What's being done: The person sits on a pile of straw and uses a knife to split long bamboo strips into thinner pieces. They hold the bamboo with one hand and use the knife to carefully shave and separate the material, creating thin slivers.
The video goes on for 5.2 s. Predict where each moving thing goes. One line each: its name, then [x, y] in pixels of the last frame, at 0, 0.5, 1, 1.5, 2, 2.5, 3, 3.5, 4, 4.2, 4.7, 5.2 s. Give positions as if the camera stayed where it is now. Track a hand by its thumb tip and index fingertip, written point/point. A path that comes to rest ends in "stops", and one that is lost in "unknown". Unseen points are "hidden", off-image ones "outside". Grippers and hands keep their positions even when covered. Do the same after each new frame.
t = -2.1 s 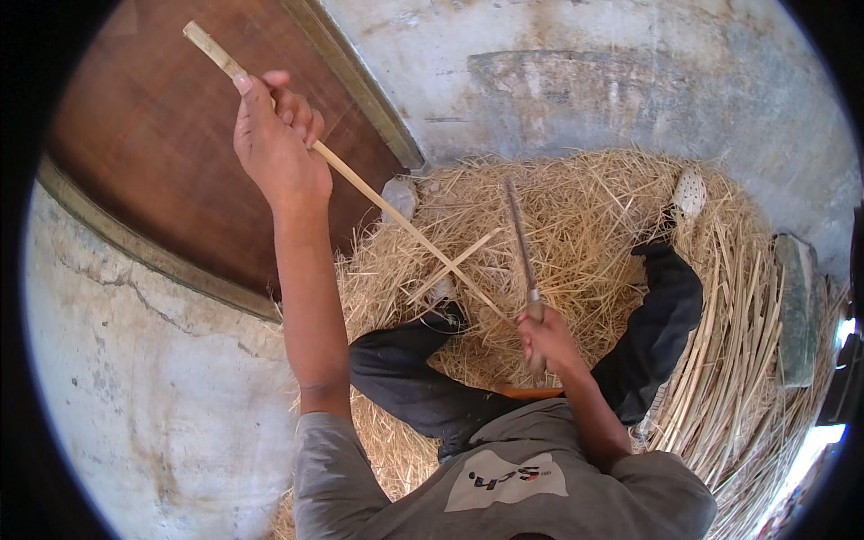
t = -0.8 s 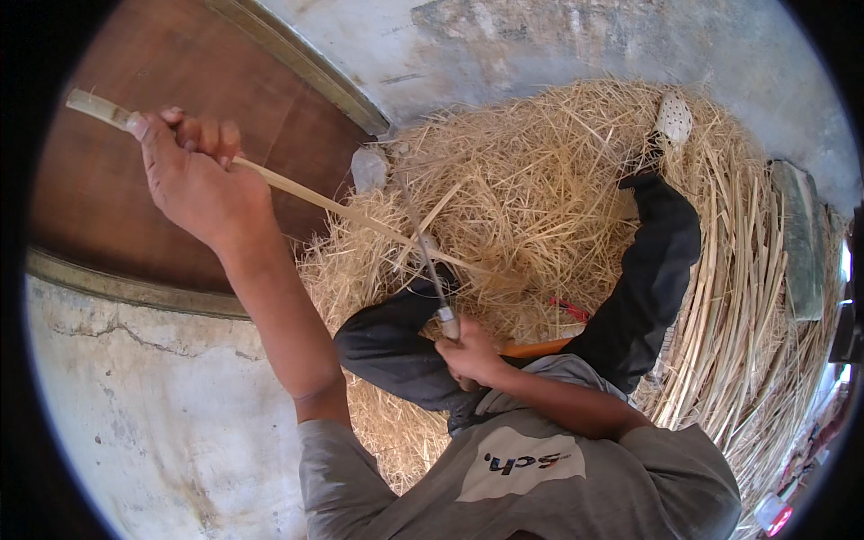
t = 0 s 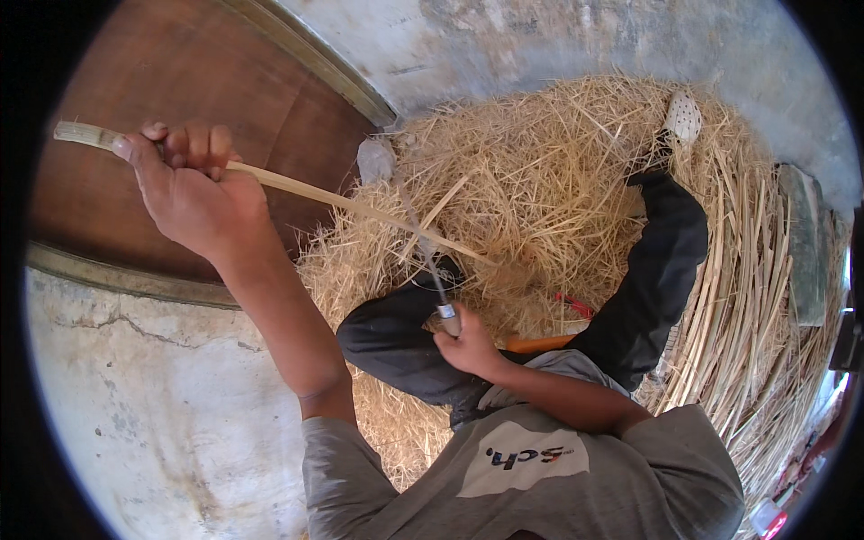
long thin bamboo strip: [283, 182] [287, 183] [289, 186] [300, 197] [311, 199] [342, 179] [345, 192] [344, 194] [353, 202] [339, 217] [329, 225] [326, 212]
long knife with wooden handle: [429, 263] [448, 273] [463, 268] [373, 224] [371, 203] [471, 278] [430, 240] [403, 227] [441, 255] [365, 246] [356, 244] [419, 255]
left hand: [126, 145]/[162, 137] [125, 141]/[166, 134] [124, 144]/[164, 133] [154, 154]/[202, 176] [148, 202]/[203, 206] [146, 151]/[231, 182] [137, 174]/[228, 201] [132, 207]/[221, 221] [130, 198]/[233, 220] [123, 221]/[217, 238] [124, 237]/[220, 254] [128, 224]/[207, 232]
right hand: [439, 330]/[441, 316] [454, 327]/[458, 316] [467, 322]/[472, 309] [406, 336]/[406, 307] [413, 328]/[414, 298] [492, 361]/[497, 337] [469, 357]/[464, 327] [454, 371]/[453, 337] [465, 374]/[471, 347] [448, 398]/[447, 366] [450, 396]/[448, 363] [460, 366]/[461, 345]

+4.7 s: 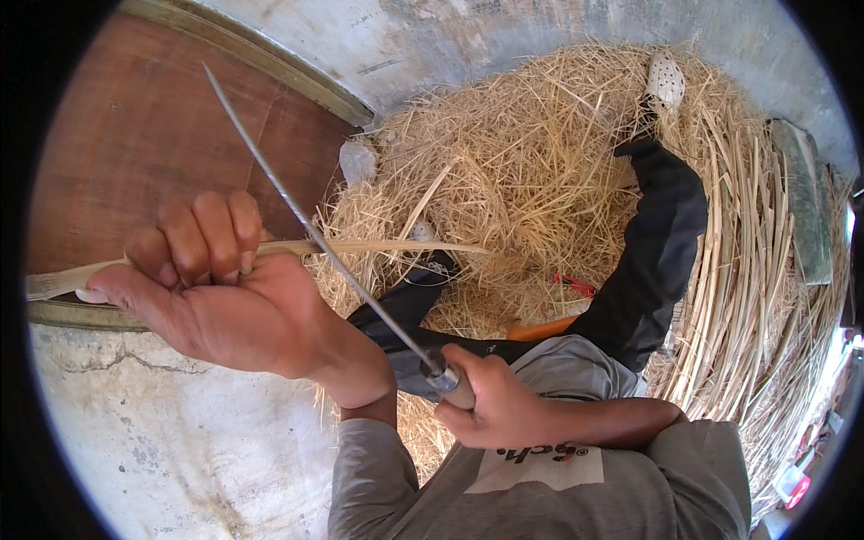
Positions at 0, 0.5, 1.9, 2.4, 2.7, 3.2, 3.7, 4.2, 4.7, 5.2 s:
long thin bamboo strip: [279, 248] [279, 233] [322, 244] [316, 240] [315, 231] [300, 238] [292, 246] [288, 236] [286, 243] [284, 249]
long knife with wooden handle: [331, 254] [401, 255] [379, 253] [363, 255] [396, 260] [394, 257] [371, 246] [370, 239] [364, 235] [344, 239]
left hand: [93, 296]/[180, 295] [97, 280]/[168, 273] [164, 297]/[239, 286] [159, 268]/[237, 270] [158, 259]/[236, 262] [154, 276]/[229, 274] [157, 293]/[224, 275] [157, 274]/[213, 255] [158, 283]/[213, 272] [163, 286]/[214, 276]
right hand: [444, 400]/[438, 366] [454, 365]/[454, 344] [448, 372]/[450, 339] [454, 364]/[455, 336] [460, 361]/[458, 331] [447, 363]/[446, 334] [448, 354]/[447, 330] [441, 336]/[440, 310] [439, 327]/[441, 308] [434, 326]/[435, 305]

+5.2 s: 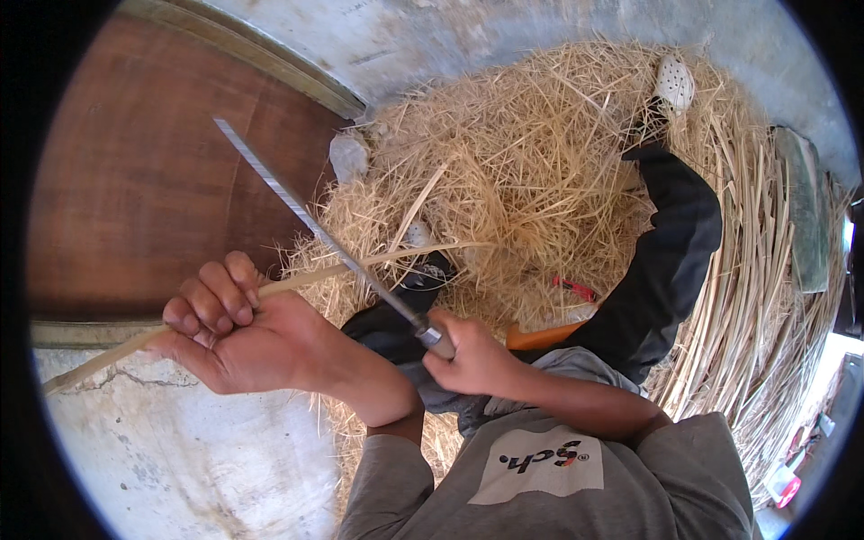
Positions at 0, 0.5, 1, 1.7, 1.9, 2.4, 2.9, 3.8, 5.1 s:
long thin bamboo strip: [275, 288] [276, 277] [272, 266] [294, 250] [298, 250] [293, 238] [283, 267] [284, 236] [267, 219]
long knife with wooden handle: [340, 251] [358, 240] [411, 235] [457, 252] [449, 247] [485, 258] [455, 269] [488, 257] [463, 241]
left hand: [144, 343]/[198, 325] [138, 331]/[192, 311] [133, 317]/[185, 295] [130, 279]/[186, 281] [130, 280]/[184, 282] [125, 267]/[185, 268] [280, 245]/[332, 256] [296, 217]/[350, 236] [279, 202]/[326, 222]
right hand: [438, 344]/[439, 322] [448, 326]/[448, 304] [474, 302]/[471, 293] [491, 305]/[491, 301] [486, 305]/[487, 298] [502, 297]/[503, 291] [481, 318]/[482, 308] [500, 298]/[503, 296] [506, 290]/[509, 283]

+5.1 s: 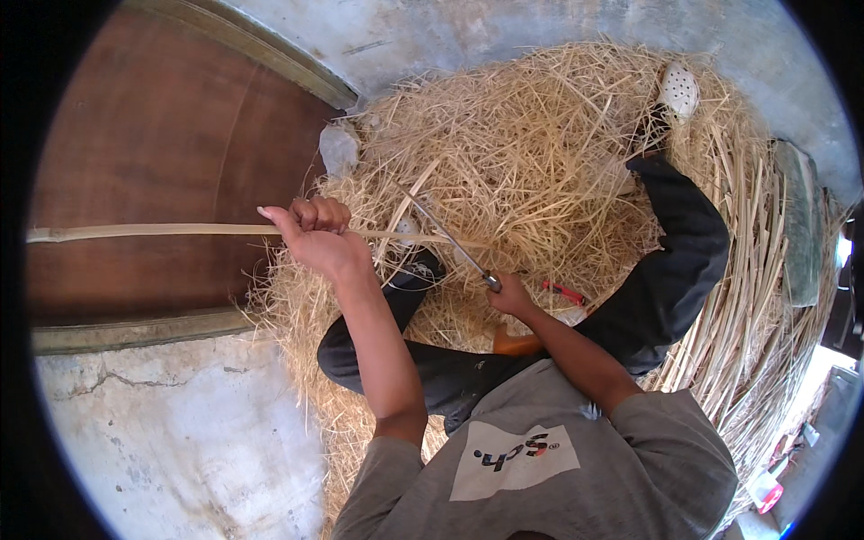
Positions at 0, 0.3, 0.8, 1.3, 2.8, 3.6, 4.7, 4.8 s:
long thin bamboo strip: [248, 229] [249, 214] [243, 243] [244, 254] [235, 303] [236, 316] [230, 310] [231, 305]
long knife with wooden handle: [452, 240] [507, 253] [470, 265] [481, 278] [449, 249] [485, 253] [479, 235] [485, 259]
left hand: [260, 212]/[310, 232] [262, 203]/[311, 225] [257, 227]/[310, 233] [252, 242]/[301, 236] [234, 284]/[279, 290] [234, 300]/[273, 299] [230, 297]/[268, 293] [232, 297]/[267, 291]
right hand: [494, 292]/[498, 285] [519, 295]/[522, 290] [484, 298]/[484, 290] [490, 300]/[489, 295] [499, 299]/[503, 293] [508, 288]/[513, 284] [519, 292]/[523, 288] [525, 299]/[531, 294]

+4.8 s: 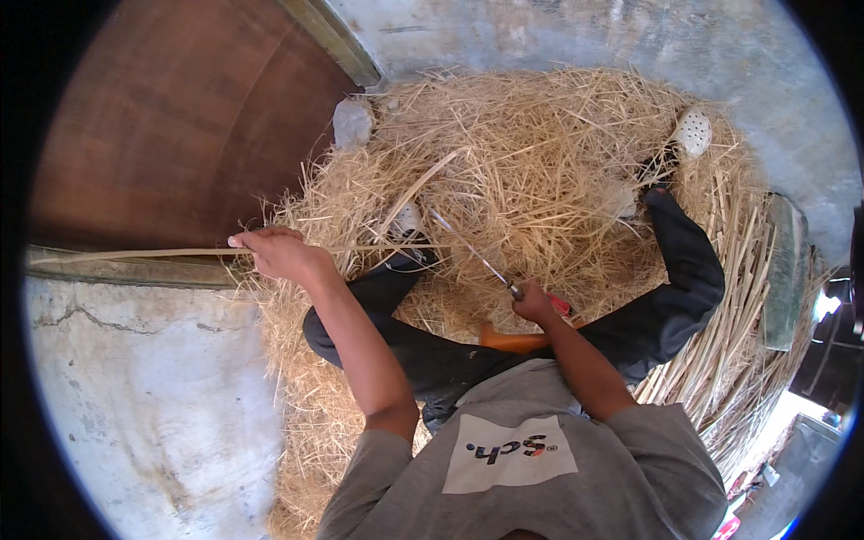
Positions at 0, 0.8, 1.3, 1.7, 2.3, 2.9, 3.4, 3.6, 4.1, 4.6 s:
long thin bamboo strip: [229, 251] [230, 265] [227, 264] [226, 254] [220, 288] [250, 231] [243, 222] [232, 229] [234, 232] [238, 225]
long knife with wooden handle: [479, 256] [469, 252] [499, 273] [496, 270] [355, 255] [363, 235] [358, 234] [408, 257] [389, 236] [379, 233]
left hand: [233, 242]/[272, 242] [236, 246]/[284, 254] [229, 250]/[274, 254] [229, 243]/[268, 245] [226, 283]/[276, 271] [237, 241]/[293, 228] [248, 223]/[298, 230] [241, 228]/[288, 237] [243, 233]/[293, 241] [248, 227]/[298, 235]
right hand: [513, 301]/[518, 296] [508, 296]/[512, 288] [514, 303]/[516, 295] [521, 303]/[525, 300] [418, 318]/[420, 311] [409, 313]/[411, 305] [412, 315]/[415, 307] [428, 309]/[429, 304] [424, 309]/[429, 301] [426, 307]/[429, 295]

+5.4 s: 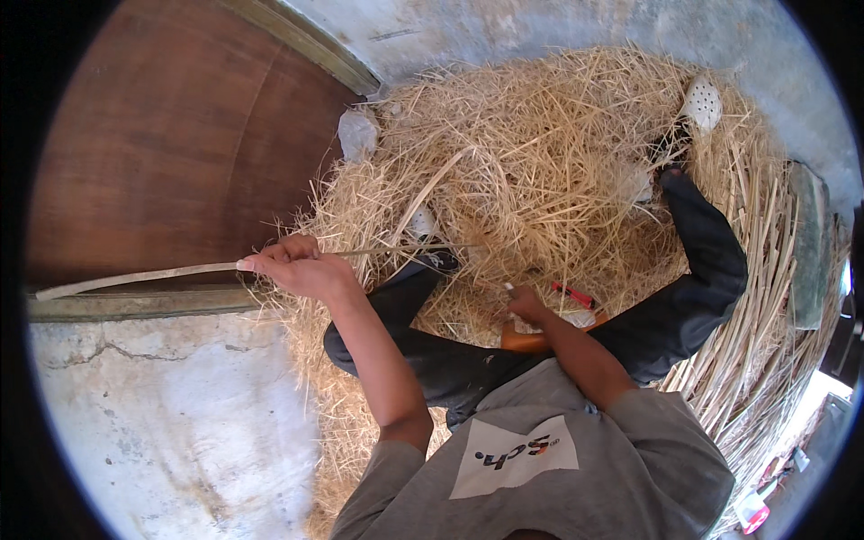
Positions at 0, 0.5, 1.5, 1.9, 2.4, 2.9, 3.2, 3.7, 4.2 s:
long thin bamboo strip: [232, 266] [240, 268] [243, 295] [243, 277] [244, 284] [241, 272] [241, 266] [242, 256] [236, 252]
long knife with wooden handle: [497, 275] [396, 264] [431, 261] [365, 258] [436, 265] [460, 267] [486, 276] [507, 278] [510, 277]
left hand: [238, 267]/[286, 268] [241, 273]/[291, 271] [253, 297]/[306, 289] [255, 282]/[306, 282] [251, 287]/[301, 285] [247, 278]/[298, 277] [246, 273]/[300, 273] [249, 260]/[302, 262] [233, 265]/[283, 265]
right hand: [505, 304]/[508, 298] [440, 314]/[442, 303] [465, 314]/[466, 302] [433, 334]/[434, 321] [467, 311]/[472, 309] [479, 300]/[484, 296] [487, 300]/[490, 294] [512, 302]/[514, 298] [519, 301]/[523, 297]

